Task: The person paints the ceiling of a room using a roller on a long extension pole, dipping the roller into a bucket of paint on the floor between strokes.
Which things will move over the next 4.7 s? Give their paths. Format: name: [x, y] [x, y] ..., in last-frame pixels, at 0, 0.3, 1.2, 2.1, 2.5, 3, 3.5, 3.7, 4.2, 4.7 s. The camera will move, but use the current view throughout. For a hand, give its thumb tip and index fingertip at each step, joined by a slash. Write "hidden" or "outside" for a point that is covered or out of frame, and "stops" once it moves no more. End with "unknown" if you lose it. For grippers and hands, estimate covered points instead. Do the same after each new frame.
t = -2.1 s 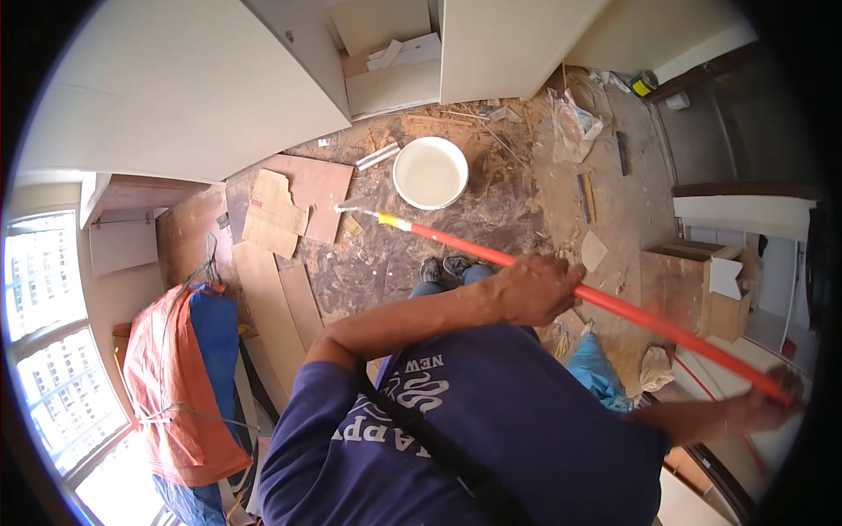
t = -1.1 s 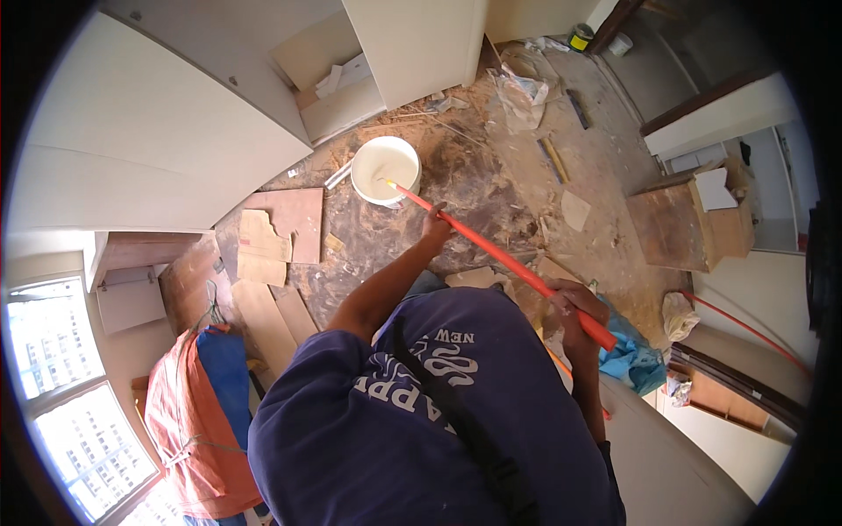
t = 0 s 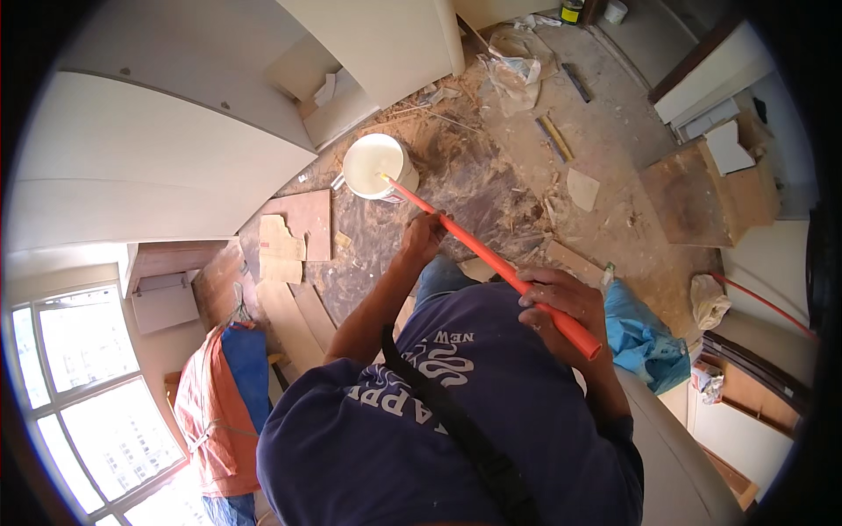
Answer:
paint roller on orange extension pole: [463, 235] [452, 233] [469, 241] [509, 241] [523, 223] [568, 196] [565, 208] [580, 216] [593, 248] [560, 246]
left hand: [436, 212]/[439, 209] [431, 212]/[435, 209] [438, 214]/[441, 211] [452, 213]/[458, 212] [452, 193]/[459, 195] [490, 187]/[497, 193] [500, 198]/[499, 203] [520, 215]/[514, 221] [532, 227]/[529, 228] [538, 232]/[534, 235]
right hand: [518, 311]/[528, 289] [499, 302]/[508, 282] [521, 312]/[527, 293] [579, 298]/[581, 284] [617, 255]/[619, 250] [653, 192]/[666, 188] [640, 235]/[643, 234] [636, 241]/[642, 236] [657, 271]/[654, 268] [589, 352]/[586, 354]

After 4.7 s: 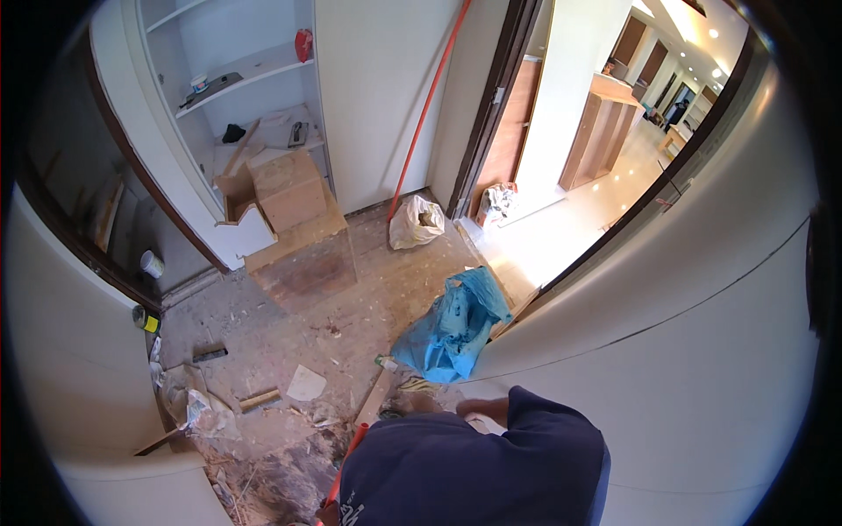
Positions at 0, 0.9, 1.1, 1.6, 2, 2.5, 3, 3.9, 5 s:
paint roller on orange extension pole: [341, 476] [341, 480] [332, 487] outside outside outside hidden hidden hidden
left hand: [329, 500]/[332, 500] [329, 501]/[334, 501] [326, 503]/[331, 504] [312, 512]/[310, 505] [260, 506]/[266, 500] [265, 503]/[267, 498] outside unknown
right hand: [449, 420]/[453, 417] [355, 448]/[356, 440] [350, 454]/[353, 443] [353, 424]/[351, 415] [361, 397]/[357, 390] [311, 442]/[310, 438] [294, 470]/[294, 469] outside unknown

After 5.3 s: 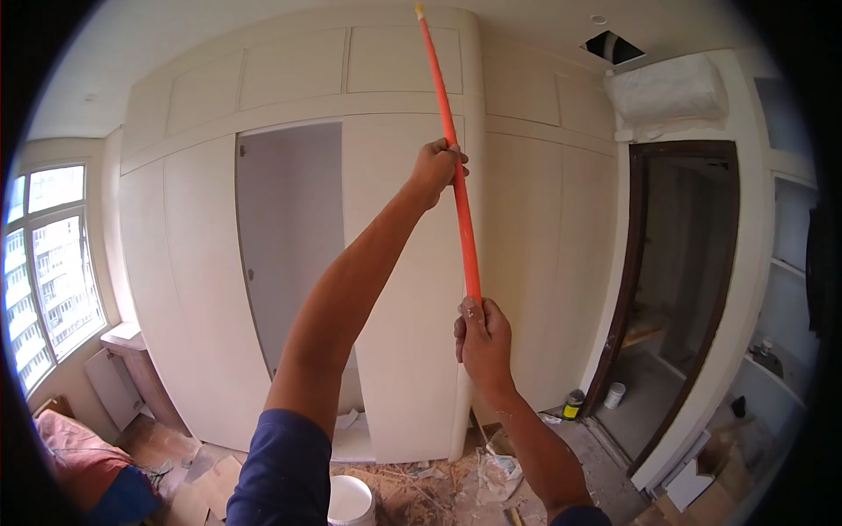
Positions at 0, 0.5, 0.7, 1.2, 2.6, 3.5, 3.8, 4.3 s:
paint roller on orange extension pole: [455, 164] [456, 151] [468, 154] [610, 185] hidden [487, 127] [468, 126] [592, 137]
left hand: [459, 145]/[464, 151] [457, 135]/[463, 140] [472, 142]/[478, 146] [619, 182]/[613, 193] unknown
right hand: [470, 298]/[461, 317] [472, 285]/[462, 306] [489, 321]/[478, 342] [582, 507]/[556, 515] unknown

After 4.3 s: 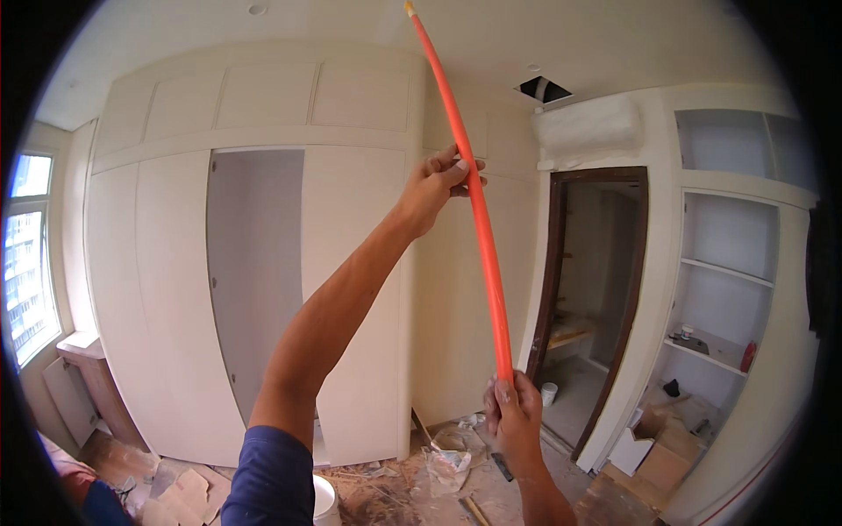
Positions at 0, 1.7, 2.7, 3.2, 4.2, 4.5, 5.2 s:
paint roller on orange extension pole: [475, 189] [541, 216] [394, 188] [385, 178] [527, 191] [602, 215] [598, 230]
left hand: [470, 161]/[476, 154] [530, 143]/[517, 132] [400, 172]/[402, 165] [390, 164]/[394, 163] [542, 206]/[510, 176] [628, 254]/[565, 169] [630, 271]/[553, 170]
right hand: [502, 376]/[495, 389] [556, 455]/[540, 459] [408, 282]/[403, 297] [398, 262]/[393, 276] [549, 484]/[531, 482] outside outside

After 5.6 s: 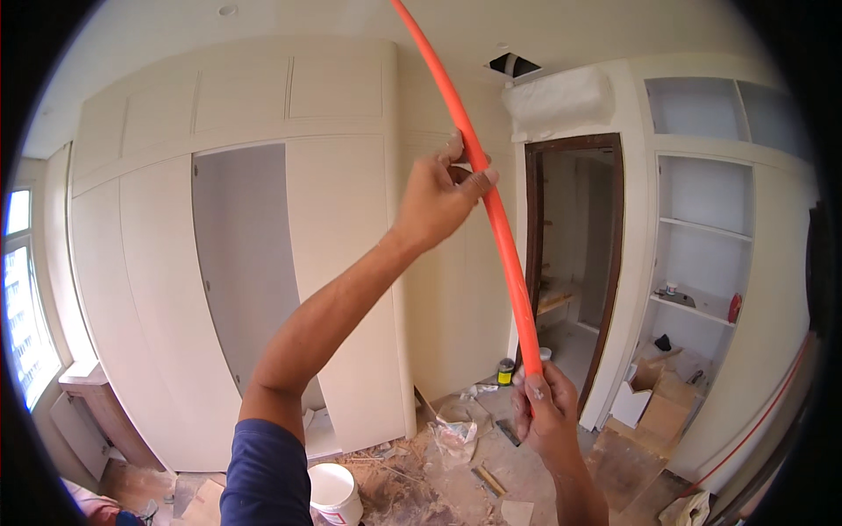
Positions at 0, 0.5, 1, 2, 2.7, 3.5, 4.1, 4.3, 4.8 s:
paint roller on orange extension pole: [487, 184] [394, 169] [362, 161] [404, 163] [536, 185] [523, 210] [451, 175] [418, 171] [358, 169]
left hand: [492, 172]/[470, 140] [399, 158]/[402, 151] [369, 150]/[372, 148] [415, 170]/[413, 161] [579, 220]/[509, 127] [568, 241]/[482, 132] [467, 164]/[449, 131] [427, 162]/[426, 135] [366, 160]/[369, 147]
right hand: [534, 372]/[520, 384] [424, 284]/[420, 298] [385, 247]/[382, 261] [449, 334]/[441, 344] [575, 498]/[551, 490] [561, 517]/[539, 512] [509, 428]/[492, 433] [468, 377]/[457, 386] [384, 288]/[381, 302]

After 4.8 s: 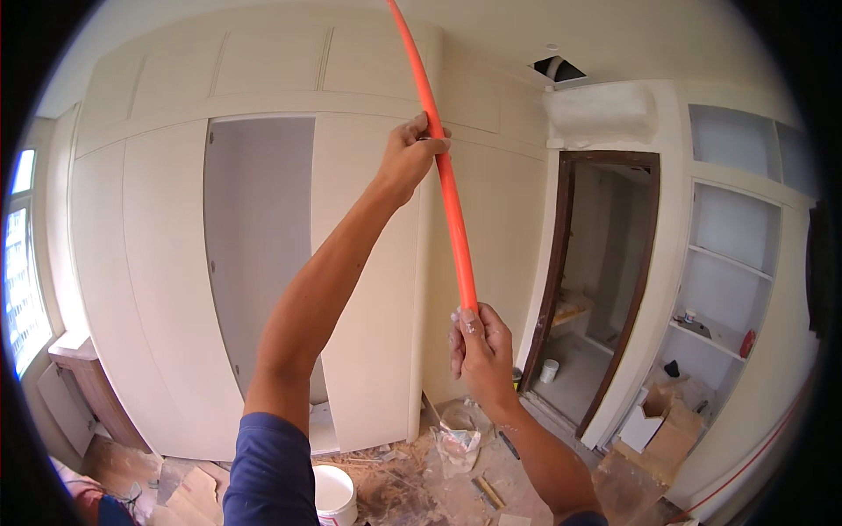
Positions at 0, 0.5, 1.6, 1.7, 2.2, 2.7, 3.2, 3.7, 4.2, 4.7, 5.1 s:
paint roller on orange extension pole: [441, 151] [394, 137] [606, 188] [642, 198] [730, 241] [566, 318] [437, 500] outside [403, 510] [392, 496] [394, 497]
left hand: [445, 143]/[446, 128] [402, 131]/[405, 125] [621, 226]/[593, 176] [662, 246]/[629, 176] [745, 302]/[716, 212] [568, 290]/[567, 266] [422, 491]/[428, 491] outside [370, 507]/[373, 508] stops
right hand: [466, 308]/[456, 324] [414, 249]/[407, 268] [606, 447]/[582, 448] [625, 467]/[602, 466] [677, 513]/[652, 509] outside outside outside/[661, 525] [500, 517]/[500, 500] [472, 491]/[472, 477] [469, 488]/[467, 472]

